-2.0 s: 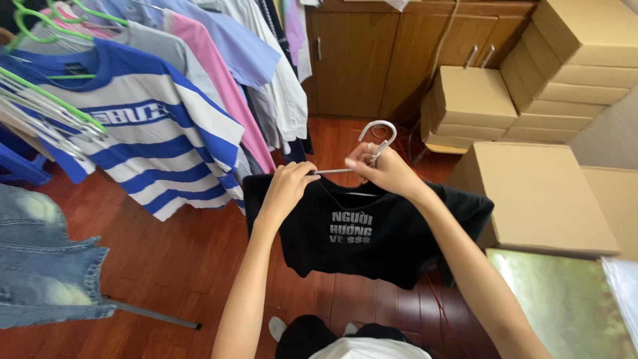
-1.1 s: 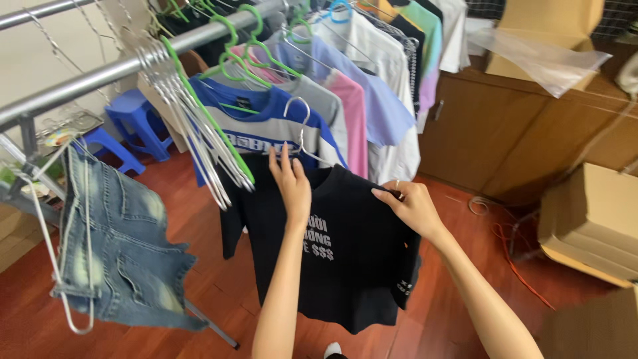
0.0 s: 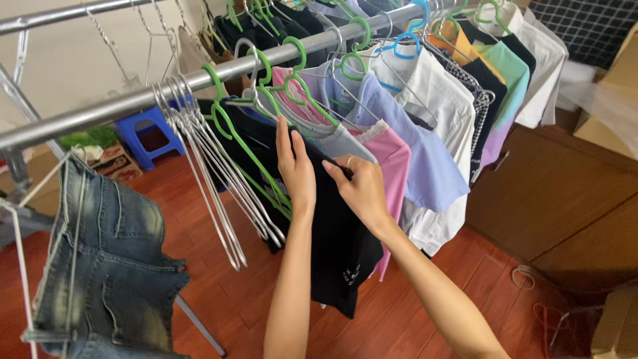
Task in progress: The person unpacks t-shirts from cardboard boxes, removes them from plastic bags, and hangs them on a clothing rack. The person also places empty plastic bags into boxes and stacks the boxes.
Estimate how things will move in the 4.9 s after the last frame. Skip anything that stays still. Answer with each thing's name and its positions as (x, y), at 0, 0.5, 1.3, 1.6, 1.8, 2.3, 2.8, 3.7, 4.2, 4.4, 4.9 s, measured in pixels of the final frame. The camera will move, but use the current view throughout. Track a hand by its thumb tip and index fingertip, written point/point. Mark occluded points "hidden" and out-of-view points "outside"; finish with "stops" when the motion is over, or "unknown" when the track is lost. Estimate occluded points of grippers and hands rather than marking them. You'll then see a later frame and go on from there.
black printed t-shirt on a hanger: (334, 229) (321, 229) (320, 232) (328, 218) (332, 214) (338, 214) (327, 209) (311, 193) (311, 193) (311, 193) hidden
blue and white striped t-shirt: (304, 140) (304, 140) (313, 153) (332, 145) (338, 146) (365, 166) (365, 166) (365, 166) (365, 166) (365, 166) hidden
left hand: (296, 134)/(281, 117) (285, 133)/(272, 121) (297, 155)/(283, 133) (318, 145)/(305, 124) (325, 141)/(310, 122) (355, 144)/(328, 144) (359, 141)/(333, 137) (368, 135)/(347, 128) (516, 151)/(518, 151) (547, 142)/(548, 143) (629, 121)/(632, 124)
right hand: (328, 164)/(328, 168) (316, 166)/(315, 170) (322, 163)/(310, 152) (341, 154)/(329, 140) (341, 154)/(331, 134) (363, 137)/(362, 138) (397, 127)/(397, 122) (449, 135)/(448, 135) (594, 168)/(580, 169) (634, 159)/(619, 159) outside

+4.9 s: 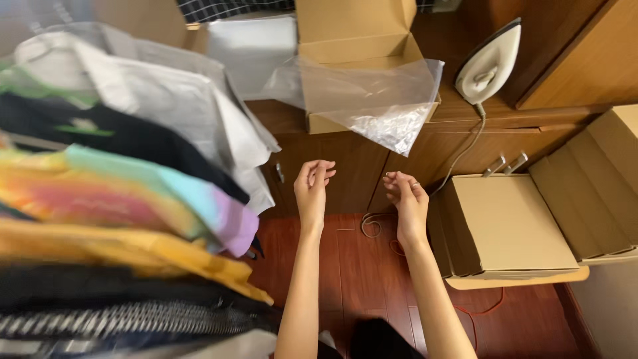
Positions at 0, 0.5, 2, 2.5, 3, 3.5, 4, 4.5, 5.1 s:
clear plastic zip bag: (369, 100) (369, 100) (394, 158) (389, 159) (433, 191) (497, 263) (493, 287) (472, 244) (436, 209)
left hand: (324, 166)/(330, 165) (342, 122)/(338, 123) (423, 213)/(431, 193) (377, 186)/(383, 195) (369, 198)/(350, 195) (495, 197)/(492, 189) (511, 208)/(506, 213) (414, 219)/(404, 224) (381, 195)/(370, 178)
right hand: (399, 178)/(389, 177) (412, 134)/(435, 135) (456, 181)/(455, 184) (503, 202)/(529, 194) (533, 171)/(531, 180) (503, 215)/(503, 210) (512, 212)/(510, 219) (600, 180)/(589, 184) (543, 163)/(532, 173)

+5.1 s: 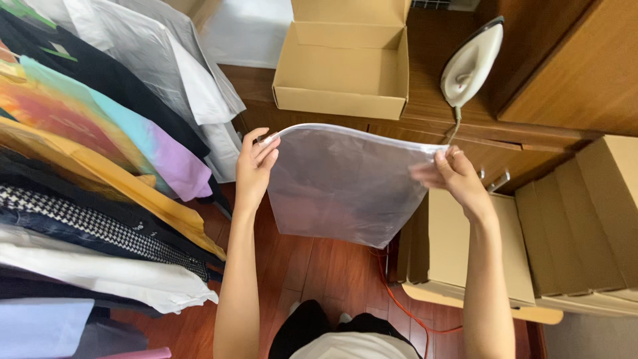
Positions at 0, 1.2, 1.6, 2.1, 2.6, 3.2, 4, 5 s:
clear plastic zip bag: (344, 184) (310, 56) (307, 51) (276, 31) (245, 15) (246, 41) (250, 36) (244, 32)
empty cardboard mailer box: (342, 65) (342, 65) (342, 65) (342, 65) (342, 65) (342, 65) (342, 65) (352, 50)
left hand: (277, 152)/(269, 133) outside outside outside outside (214, 18)/(215, 16) (216, 14)/(219, 13) outside
right hand: (440, 153)/(434, 164) (351, 8)/outside outside (321, 10)/(343, 6) outside (274, 25)/(269, 18) (264, 46)/(278, 29) (399, 7)/outside

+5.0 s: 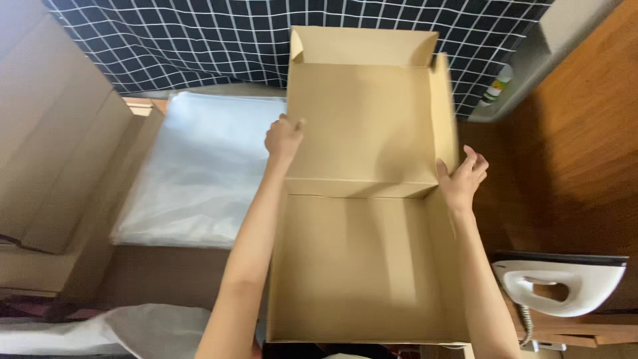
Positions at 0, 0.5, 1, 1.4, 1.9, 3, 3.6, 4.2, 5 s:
empty cardboard mailer box: (364, 194) (370, 200) (360, 228) (368, 242) (380, 205) (370, 200) (370, 200) (370, 197) (383, 212)
left hand: (303, 121)/(287, 120) (288, 140)/(286, 135) (271, 227)/(277, 212) (317, 243)/(301, 230) (328, 211)/(309, 194) (318, 217)/(296, 224) (318, 227)/(293, 245) (310, 227)/(289, 241) (311, 253)/(302, 252)
right hand: (440, 167)/(467, 151) (447, 182)/(453, 163) (486, 202)/(468, 190) (466, 276)/(466, 247) (469, 217)/(471, 201) (458, 234)/(461, 239) (463, 234)/(467, 249) (461, 232)/(463, 248) (480, 278)/(483, 287)

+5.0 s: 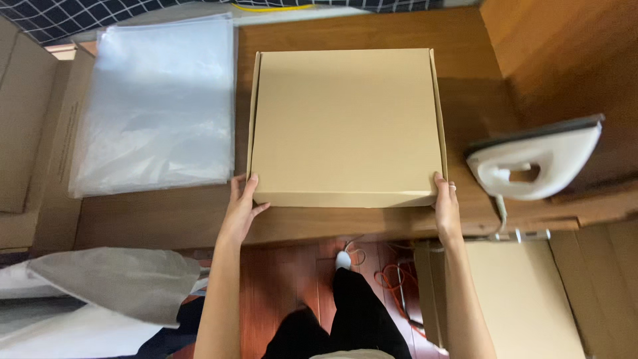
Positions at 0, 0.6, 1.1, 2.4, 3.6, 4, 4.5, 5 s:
empty cardboard mailer box: (346, 128) (382, 310) outside outside outside stops
cardboard mailer box with a packaged shirt: (513, 299) (513, 299) (513, 299) (513, 299) (513, 299) (520, 290) (513, 288) (524, 289)
left hand: (255, 173)/(253, 177) (250, 330)/(243, 307) (420, 343)/(410, 317) outside (489, 304)/(483, 298) (473, 301)/(458, 283) (465, 297)/(439, 295) (487, 293)/(476, 297)
right hand: (435, 173)/(447, 184) outside outside outside outside (539, 344)/(530, 353) (537, 337)/(521, 350) (546, 332)/(525, 345)

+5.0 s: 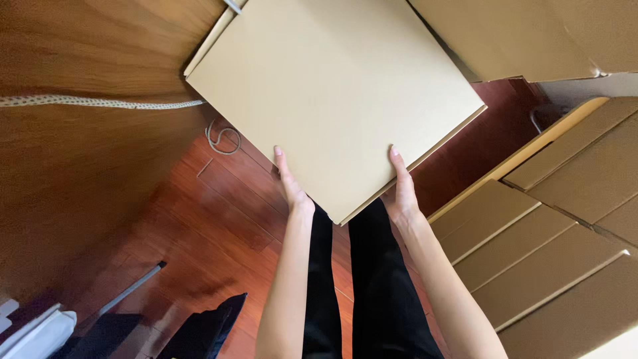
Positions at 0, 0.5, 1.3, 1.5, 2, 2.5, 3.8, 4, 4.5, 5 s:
cardboard mailer box with a packaged shirt: (334, 90) (335, 97) (362, 104) (385, 139) (410, 298) outside outside outside hidden hidden
left hand: (277, 147)/(287, 151) (278, 145)/(288, 155) (281, 185)/(295, 178) (249, 243)/(279, 207) outside outside unknown
right hand: (391, 143)/(392, 159) (394, 146)/(390, 157) (399, 216)/(418, 191) (425, 291)/(460, 241) outside outside unknown

